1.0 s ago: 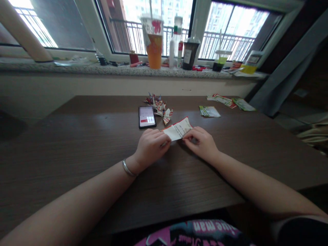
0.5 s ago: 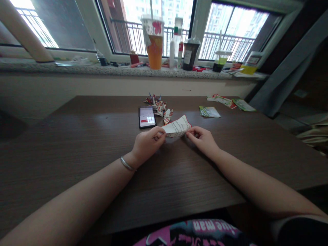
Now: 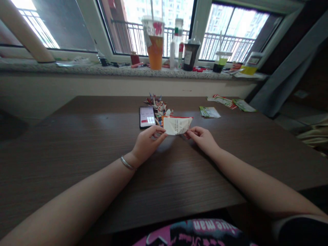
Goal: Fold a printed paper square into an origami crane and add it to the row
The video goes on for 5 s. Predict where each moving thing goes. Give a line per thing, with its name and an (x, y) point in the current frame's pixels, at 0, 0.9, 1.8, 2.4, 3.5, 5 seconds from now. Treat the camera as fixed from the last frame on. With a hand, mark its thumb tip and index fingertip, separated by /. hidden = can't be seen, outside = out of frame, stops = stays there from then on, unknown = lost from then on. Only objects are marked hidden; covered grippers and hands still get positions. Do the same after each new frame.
printed paper square: (176, 126) (176, 125) (181, 137) (179, 137) (180, 138) (177, 133)
left hand: (165, 134)/(164, 132) (165, 133)/(159, 125) (168, 144)/(172, 142) (171, 150)/(172, 142) (176, 156)/(179, 148) (171, 145)/(175, 141)
right hand: (186, 132)/(187, 134) (187, 129)/(190, 128) (188, 132)/(189, 136) (185, 138)/(188, 137) (188, 135)/(190, 135) (185, 140)/(181, 136)

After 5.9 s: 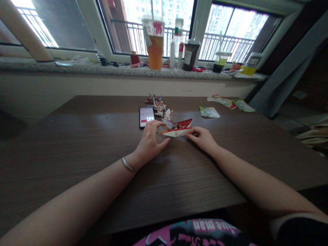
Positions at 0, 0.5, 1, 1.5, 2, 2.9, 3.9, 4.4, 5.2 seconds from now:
left hand: (167, 138)/(164, 125) (168, 134)/(159, 125) (168, 133)/(162, 130) (169, 133)/(168, 132) (171, 135)/(171, 131) (175, 138)/(174, 133) (176, 141)/(176, 134) (172, 134)/(171, 132) (170, 135)/(170, 129)
right hand: (187, 135)/(187, 136) (185, 133)/(188, 135) (183, 137)/(187, 136) (183, 136)/(186, 128) (183, 135)/(188, 137) (180, 135)/(184, 137) (179, 136)/(181, 136) (179, 137)/(182, 134) (180, 138)/(180, 132)

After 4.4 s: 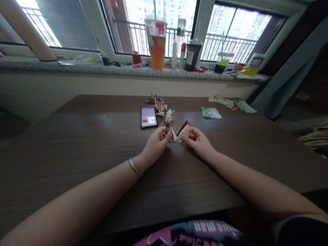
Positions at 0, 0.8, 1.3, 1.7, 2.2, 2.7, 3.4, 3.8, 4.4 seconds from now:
printed paper square: (177, 134) (177, 134) (178, 137) (177, 139) (178, 140) (174, 137) (176, 138) (177, 141) (177, 143)
left hand: (174, 135)/(173, 132) (173, 135)/(173, 129) (175, 137)/(175, 133) (176, 138)/(175, 136) (177, 139)/(175, 136) (173, 135)/(172, 135) (179, 128)/(176, 130) (180, 133)/(176, 134) (178, 135)/(177, 134)
right hand: (181, 138)/(184, 135) (182, 138)/(183, 133) (181, 139)/(182, 136) (180, 140)/(181, 137) (179, 140)/(180, 138) (175, 137)/(178, 135) (178, 131)/(180, 132) (178, 135)/(181, 136) (176, 134)/(179, 134)

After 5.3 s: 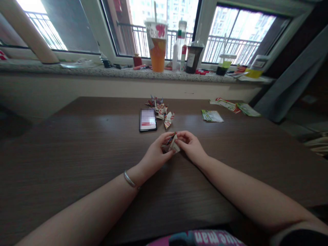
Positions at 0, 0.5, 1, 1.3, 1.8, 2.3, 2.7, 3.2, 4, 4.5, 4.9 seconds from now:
printed paper square: (173, 143) (172, 142) (172, 138) (172, 138) (169, 136) (173, 133) (174, 134) (174, 133) (169, 137) (173, 149) (173, 148)
left hand: (176, 151)/(175, 135) (173, 144)/(168, 133) (173, 145)/(167, 134) (173, 143)/(167, 135) (172, 141)/(164, 134) (170, 142)/(166, 132) (170, 146)/(174, 142) (171, 147)/(174, 146) stops
right hand: (174, 141)/(176, 137) (173, 143)/(177, 137) (174, 139)/(176, 140) (172, 143)/(175, 141) (172, 146)/(174, 148) (173, 144)/(174, 144) (175, 144)/(176, 146) (175, 146)/(178, 148) (176, 147)/(176, 146) (175, 149)/(177, 149) (176, 148)/(177, 150)

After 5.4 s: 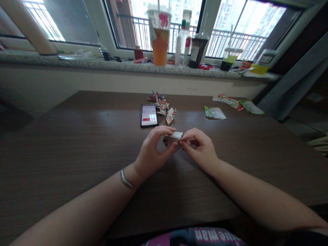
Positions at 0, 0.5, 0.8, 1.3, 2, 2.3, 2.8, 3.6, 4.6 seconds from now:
printed paper square: (175, 138) (178, 138) (179, 142) (178, 146) (176, 143) (176, 138) (175, 143) (178, 143) (179, 142)
left hand: (176, 143)/(174, 139) (176, 143)/(175, 144) (176, 144)/(177, 145) (176, 143)/(176, 145) (177, 142)/(173, 138) (176, 143)/(176, 135) (173, 150)/(177, 147) (175, 157)/(179, 144) (178, 167)/(179, 144)
right hand: (180, 143)/(182, 143) (184, 140)/(181, 139) (183, 143)/(180, 144) (183, 142)/(182, 144) (180, 142)/(180, 141) (181, 141)/(181, 141) (180, 151)/(179, 150) (181, 147)/(180, 141) (181, 143)/(178, 139)

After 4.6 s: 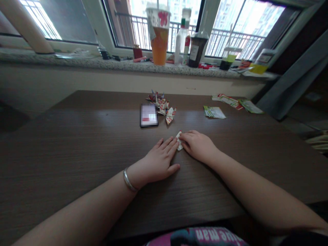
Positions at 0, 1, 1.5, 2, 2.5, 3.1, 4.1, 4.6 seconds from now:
left hand: (179, 166)/(180, 143) (178, 166)/(180, 145) (178, 165)/(181, 146) (177, 162)/(182, 149) stops
right hand: (182, 142)/(179, 138) (183, 143)/(177, 132) (180, 143)/(177, 132) (182, 141)/(177, 132) (183, 138)/(178, 131) (181, 140)/(176, 137) (185, 137)/(175, 130) (183, 136)/(181, 130)

